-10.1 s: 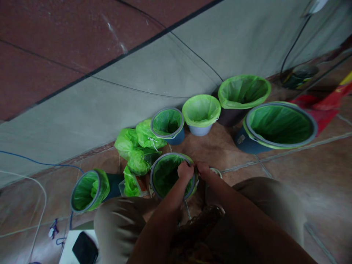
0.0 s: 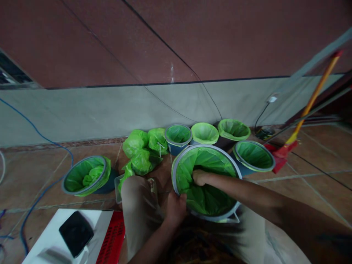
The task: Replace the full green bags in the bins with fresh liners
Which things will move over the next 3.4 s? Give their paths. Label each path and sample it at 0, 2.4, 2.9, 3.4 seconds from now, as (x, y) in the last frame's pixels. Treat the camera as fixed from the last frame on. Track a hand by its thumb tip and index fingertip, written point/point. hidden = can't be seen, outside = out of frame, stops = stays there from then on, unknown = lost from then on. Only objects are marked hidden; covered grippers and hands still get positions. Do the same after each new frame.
blue bin with grey rim: (206, 185) (194, 173) (208, 157) (221, 154)
empty green bin liner: hidden hidden (209, 155) (222, 152)
left hand: (186, 194)/(187, 193) (180, 184)/(181, 185) (195, 164)/(194, 166) (206, 159)/(206, 160)

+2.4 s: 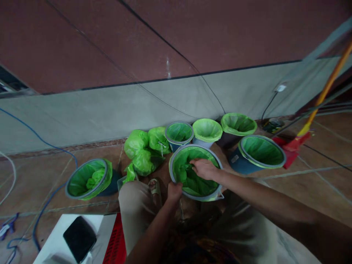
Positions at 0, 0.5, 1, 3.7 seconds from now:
blue bin with grey rim: (195, 175) (208, 161) (220, 159) (226, 160)
empty green bin liner: hidden (209, 157) (222, 155) (226, 156)
dark blue bin: (95, 180) (95, 180) (95, 180) (153, 163)
full green drawstring bag: (90, 179) (90, 179) (90, 179) (152, 161)
grey bin rim ring: (87, 179) (87, 179) hidden (147, 160)
left hand: (182, 186)/(183, 187) (198, 163)/(197, 165) (209, 157)/(210, 158) unknown

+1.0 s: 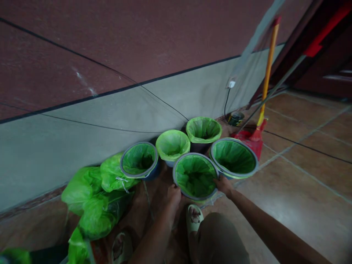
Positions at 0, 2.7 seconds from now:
dark blue bin: (33, 257) (111, 218)
full green drawstring bag: (15, 257) (110, 215)
right hand: (214, 180)/(215, 181) (111, 231)/(118, 225)

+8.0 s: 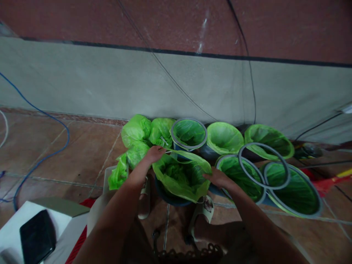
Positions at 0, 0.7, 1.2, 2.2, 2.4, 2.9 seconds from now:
left hand: (166, 150)/(165, 155) (161, 150)/(162, 148) (162, 152)/(165, 152) (163, 144)/(164, 144) (163, 136)/(163, 135) (192, 141)/(194, 138)
right hand: (203, 175)/(205, 174) (200, 195)/(207, 201) unknown

